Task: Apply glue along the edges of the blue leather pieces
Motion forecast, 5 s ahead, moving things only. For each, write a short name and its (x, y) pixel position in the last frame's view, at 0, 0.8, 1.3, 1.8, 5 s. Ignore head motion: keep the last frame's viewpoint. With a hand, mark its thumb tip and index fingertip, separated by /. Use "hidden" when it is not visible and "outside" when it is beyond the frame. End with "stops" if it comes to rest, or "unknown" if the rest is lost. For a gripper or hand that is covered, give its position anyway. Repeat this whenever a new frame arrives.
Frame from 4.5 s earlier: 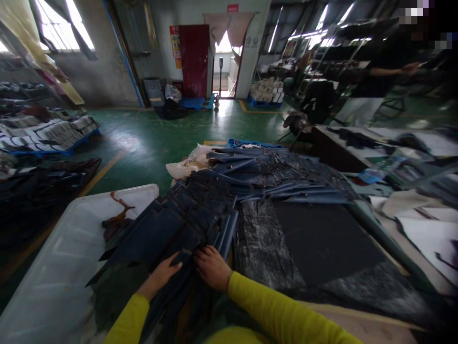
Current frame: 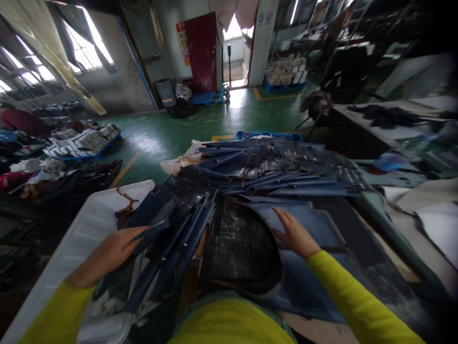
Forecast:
blue leather piece with brown stripe: (150, 234) (293, 228) (319, 261) (321, 262) (329, 250)
right hand: (275, 229)/(275, 209) (393, 296)/(365, 275) (372, 319)/(377, 311) (380, 316)/(394, 316) (249, 270)/(239, 232)

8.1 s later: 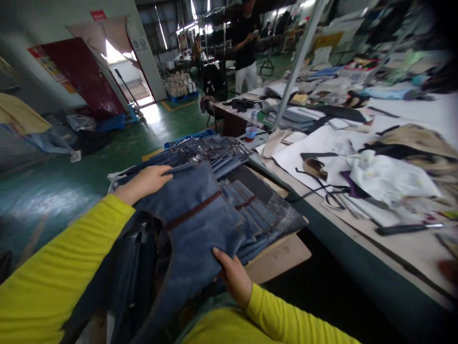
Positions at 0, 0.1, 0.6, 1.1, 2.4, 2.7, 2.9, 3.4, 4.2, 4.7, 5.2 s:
blue leather piece with brown stripe: (193, 220) (203, 220) (212, 222) (211, 221) (190, 227) (199, 216) (200, 217) hidden hidden hidden hidden
blue leather piece with brown stripe: hidden hidden hidden hidden (112, 289) (141, 262) (152, 252) (198, 211) (206, 221) (209, 217) (209, 217)
left hand: (171, 175)/(173, 172) (188, 179)/(189, 179) (202, 189)/(201, 190) (200, 196)/(204, 197) (94, 290)/(99, 286) unknown
right hand: (214, 248)/(213, 252) (218, 245)/(217, 251) (225, 240)/(213, 257) (226, 226)/(223, 215) (194, 216)/(191, 203) (194, 210)/(192, 195) (191, 216)/(190, 198) (213, 250)/(201, 255) (217, 238)/(198, 259) (238, 225)/(234, 233) (243, 226)/(245, 226)

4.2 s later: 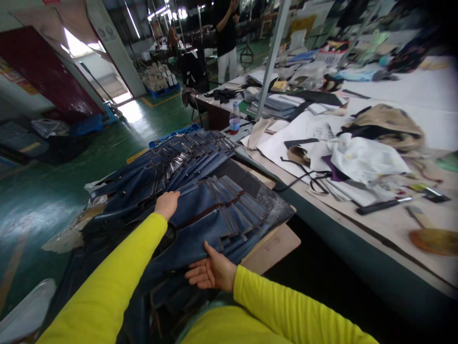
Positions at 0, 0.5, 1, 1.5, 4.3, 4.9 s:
blue leather piece with brown stripe: hidden hidden hidden hidden (136, 229) (146, 212)
left hand: (174, 198)/(179, 196) (192, 213)/(196, 198) (199, 262)/(204, 249) (197, 265)/(201, 254) (89, 174)/(93, 165) unknown
right hand: (208, 241)/(189, 267) (227, 227)/(223, 235) (233, 224)/(236, 223) (232, 222)/(236, 223) (183, 279)/(181, 264) (200, 247)/(183, 250)

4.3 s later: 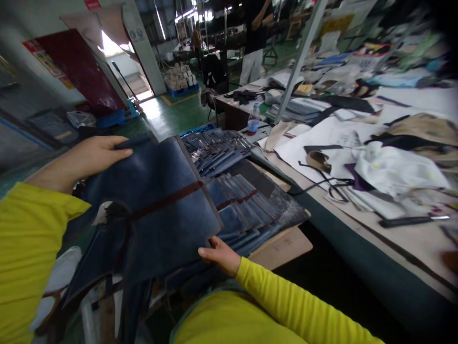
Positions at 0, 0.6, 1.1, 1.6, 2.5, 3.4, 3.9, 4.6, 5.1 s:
blue leather piece with brown stripe: (161, 205) (168, 194) (187, 205) (197, 220) (192, 221) (197, 219) (197, 219) hidden hidden
blue leather piece with brown stripe: hidden hidden hidden hidden hidden (13, 261) (92, 241) (179, 219) (187, 225)
right hand: (199, 253)/(196, 244) (216, 229)/(198, 232) (208, 234)/(204, 238) (218, 234)/(207, 248) (211, 232)/(205, 218) (210, 236)/(205, 219) (188, 240)/(191, 211) (196, 238)/(192, 236) (199, 239)/(195, 242)

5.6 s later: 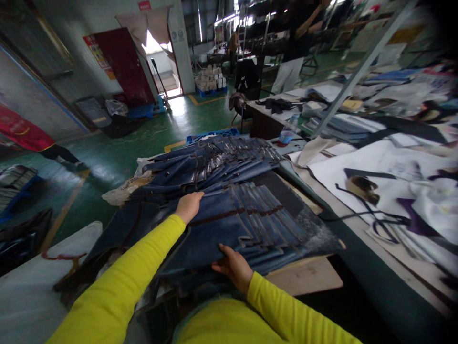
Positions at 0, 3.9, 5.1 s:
blue leather piece with brown stripe: (132, 227) (186, 240) (202, 239)
right hand: (220, 244)/(214, 248) (219, 265)/(217, 276) (225, 254)/(231, 254)

